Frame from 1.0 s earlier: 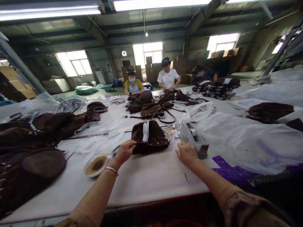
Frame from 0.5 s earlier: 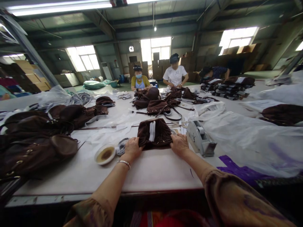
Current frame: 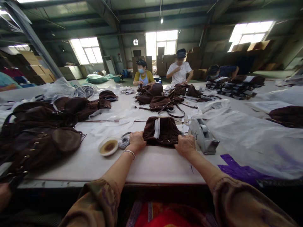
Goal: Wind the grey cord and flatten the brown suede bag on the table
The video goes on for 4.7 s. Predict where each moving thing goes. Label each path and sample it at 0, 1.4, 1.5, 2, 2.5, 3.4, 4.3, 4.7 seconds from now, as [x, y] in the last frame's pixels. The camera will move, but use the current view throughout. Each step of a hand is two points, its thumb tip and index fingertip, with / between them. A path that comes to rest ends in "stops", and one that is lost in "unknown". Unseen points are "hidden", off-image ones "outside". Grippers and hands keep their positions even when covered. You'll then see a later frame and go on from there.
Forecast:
grey cord: [185, 134] [185, 134] [185, 134] [185, 134] [185, 134] [186, 135] [167, 165] [168, 161]
left hand: [145, 140]/[143, 135] [142, 146]/[140, 136] [141, 146]/[140, 138] [154, 154]/[156, 145] [155, 159]/[153, 153] [156, 141]/[155, 139] [171, 169]/[170, 162] [162, 170]/[163, 165]
right hand: [177, 143]/[179, 141] [181, 147]/[180, 143] [180, 147]/[180, 144] [176, 154]/[171, 146] [182, 169]/[178, 163] [189, 142]/[185, 142] [178, 159]/[172, 152] [179, 152]/[178, 154]

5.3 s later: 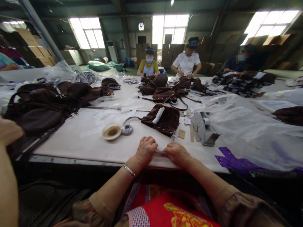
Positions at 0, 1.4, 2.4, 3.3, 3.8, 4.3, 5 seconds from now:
left hand: [156, 149]/[159, 149] [158, 150]/[155, 148] [162, 148]/[160, 150] [166, 152]/[152, 141] unknown

